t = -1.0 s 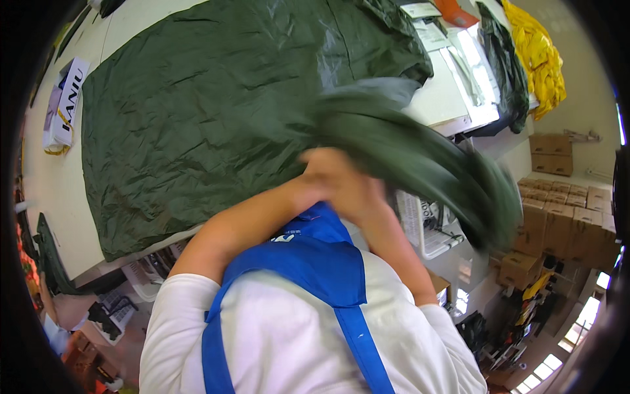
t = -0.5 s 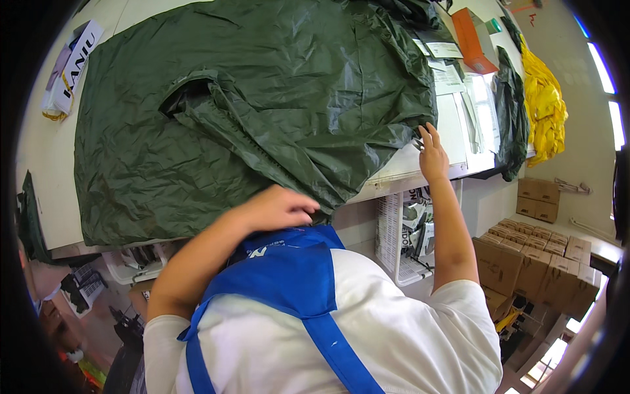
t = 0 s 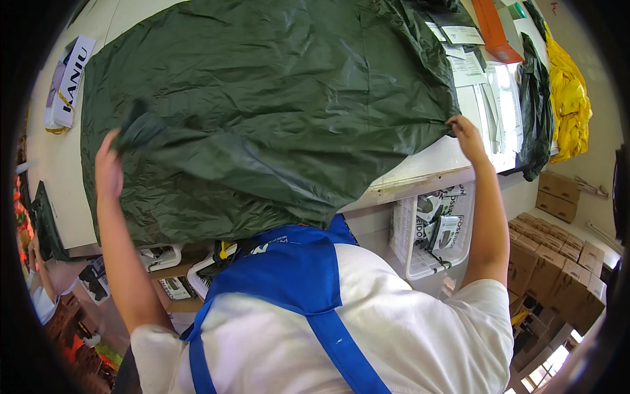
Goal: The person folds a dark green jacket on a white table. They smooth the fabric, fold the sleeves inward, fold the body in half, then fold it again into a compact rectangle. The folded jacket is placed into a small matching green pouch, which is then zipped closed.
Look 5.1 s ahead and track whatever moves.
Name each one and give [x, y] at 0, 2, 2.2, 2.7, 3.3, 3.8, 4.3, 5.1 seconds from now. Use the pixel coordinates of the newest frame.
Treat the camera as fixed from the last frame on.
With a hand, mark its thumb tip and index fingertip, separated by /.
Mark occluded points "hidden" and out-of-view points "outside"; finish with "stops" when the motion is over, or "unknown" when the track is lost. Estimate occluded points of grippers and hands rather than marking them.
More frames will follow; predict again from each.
dark green jacket: [271, 113] [194, 159] [192, 162] [153, 201] [152, 210] [148, 219] [141, 229] [142, 241]
small thread snips: hidden hidden hidden hidden [204, 208] [202, 206] [190, 236] [222, 304]
left hand: [117, 148]/[123, 132] [129, 202]/[132, 201] [140, 214]/[146, 211] [186, 253]/[179, 245] [156, 243]/[145, 219] [170, 271]/[161, 235] [168, 266]/[145, 236] [172, 282]/[141, 231]
right hand: [451, 126]/[447, 122] [329, 216]/[311, 193] [329, 215]/[311, 191] [194, 219]/[190, 189] [191, 210]/[187, 203] [196, 227]/[201, 219] [179, 234]/[166, 231] [209, 287]/[198, 287]

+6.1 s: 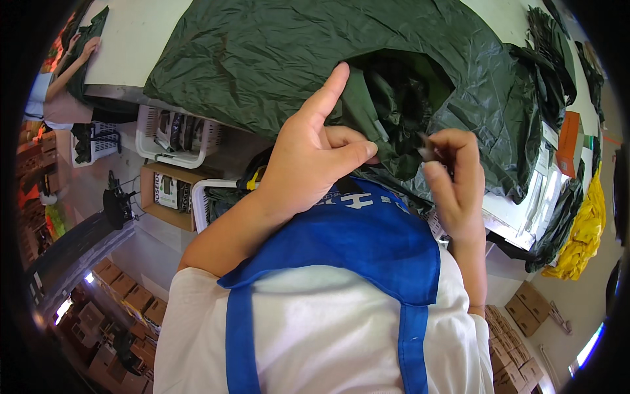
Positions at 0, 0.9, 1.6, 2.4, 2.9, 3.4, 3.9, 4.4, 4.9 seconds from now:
dark green jacket: [345, 84] [360, 81] [350, 82] [384, 56] [424, 88] [423, 97] [394, 101] [447, 90] [426, 89]
small thread snips: [427, 150] [444, 179] hidden hidden hidden hidden hidden [572, 119] [531, 177]
left hand: [368, 148]/[339, 75] [283, 64]/[267, 39] [192, 105]/[172, 105] [360, 66]/[370, 43] [349, 82]/[361, 60] [334, 100]/[348, 76] [441, 102]/[458, 87] [498, 118]/[498, 110] outside/[343, 10]
right hand: [423, 167]/[431, 149] [446, 179]/[447, 165] [436, 212]/[438, 192] [491, 101]/[494, 99] [511, 196]/[514, 192] [497, 202]/[498, 200] [538, 125]/[553, 111] [570, 108]/[562, 107] [517, 151]/[530, 146]

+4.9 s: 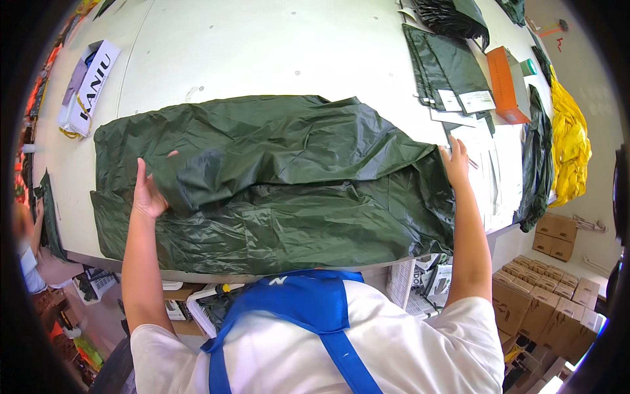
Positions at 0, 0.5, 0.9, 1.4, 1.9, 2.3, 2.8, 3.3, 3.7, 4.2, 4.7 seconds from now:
dark green jacket: [281, 187] [287, 188] [298, 185] [238, 187] [198, 209] [199, 219] [236, 189] [227, 184] [225, 184] [231, 186] [197, 232]
left hand: [152, 161]/[178, 158] [200, 94]/[201, 78] [348, 94]/[338, 93] [170, 148]/[152, 149] [218, 194]/[213, 183] [195, 189]/[190, 180] [148, 152]/[148, 155] [153, 149]/[145, 137] [154, 111]/[150, 117] [159, 123]/[161, 111] [151, 258]/[148, 252]
right hand: [440, 150]/[453, 134] [432, 196]/[430, 181] [444, 194]/[442, 192] [343, 166]/[341, 139] [246, 127]/[247, 112] [254, 131]/[247, 119] [356, 127]/[364, 104] [347, 93]/[352, 91] [348, 92]/[354, 91] [365, 98]/[361, 89] [371, 264]/[367, 264]

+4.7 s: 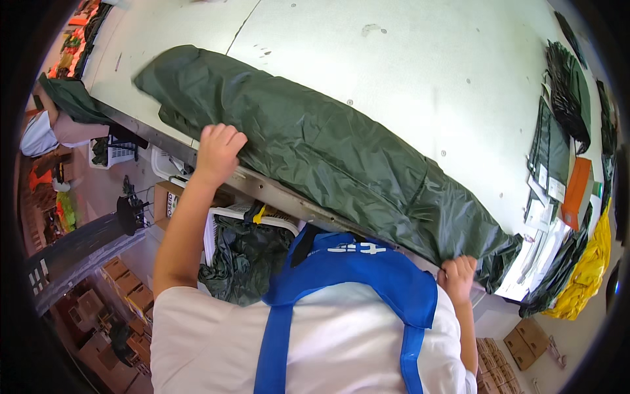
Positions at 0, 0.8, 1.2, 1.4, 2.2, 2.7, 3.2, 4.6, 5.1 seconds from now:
dark green jacket: [325, 153] [392, 192] [376, 177] [378, 178] [375, 176] [378, 169] [325, 141] [484, 195] [477, 200]
left hand: [237, 148]/[241, 140] [296, 161]/[300, 131] [298, 167]/[301, 137] [298, 165]/[304, 136] [340, 152]/[342, 124] [410, 129]/[411, 121] [212, 130]/[197, 136] [408, 227]/[444, 203] [366, 208]/[393, 184]
right hand: [447, 266]/[448, 265] [514, 237]/[515, 228] [504, 212]/[510, 195] [435, 171]/[436, 152] [419, 179]/[427, 160] [481, 168]/[490, 170] [382, 189]/[398, 161] [358, 213]/[358, 193] [513, 250]/[518, 253]

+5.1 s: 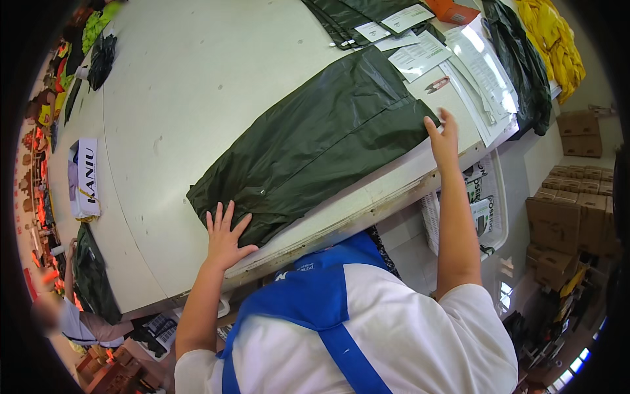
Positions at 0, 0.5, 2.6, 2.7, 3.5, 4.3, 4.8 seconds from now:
dark green jacket: [315, 143] [323, 135] [308, 158] [310, 157] [327, 149] [326, 151] [312, 161]
left hand: [255, 244]/[249, 214] [305, 159]/[311, 139] [289, 102]/[289, 105] [304, 96]/[302, 97] [350, 87]/[364, 83] [343, 91]/[348, 93] [311, 102]/[310, 74]
right hand: [424, 118]/[437, 111] [418, 108]/[420, 109] [396, 105]/[402, 119] [395, 105]/[401, 119] [392, 160]/[404, 147] [404, 138]/[413, 131] [376, 118]/[385, 117]

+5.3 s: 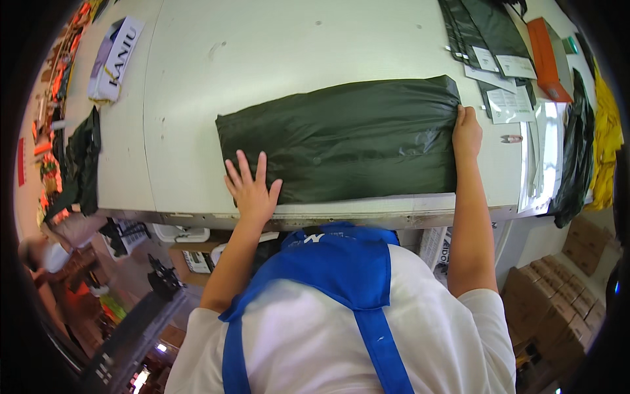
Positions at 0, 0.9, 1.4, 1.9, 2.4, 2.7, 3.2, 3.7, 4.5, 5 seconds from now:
dark green jacket: [340, 141] [340, 145] [428, 133] [426, 137] [388, 109] [367, 112] [355, 119] [356, 132] [323, 136] [352, 155]
left hand: [276, 180]/[262, 154] [238, 167]/[237, 155] [419, 202]/[448, 149] [389, 192]/[394, 147] [322, 141]/[372, 135] [354, 162]/[359, 147] [325, 154]/[336, 151] [332, 178]/[341, 169] [361, 173]/[366, 175] [326, 194]/[337, 176]
right hand: [459, 107]/[463, 114] [372, 131]/[378, 94] [411, 131]/[390, 119] [494, 187]/[488, 182] [426, 144]/[409, 137] [402, 151]/[390, 143] [446, 108]/[406, 111] [413, 132]/[401, 125] [360, 198]/[373, 148] [392, 211]/[379, 159]

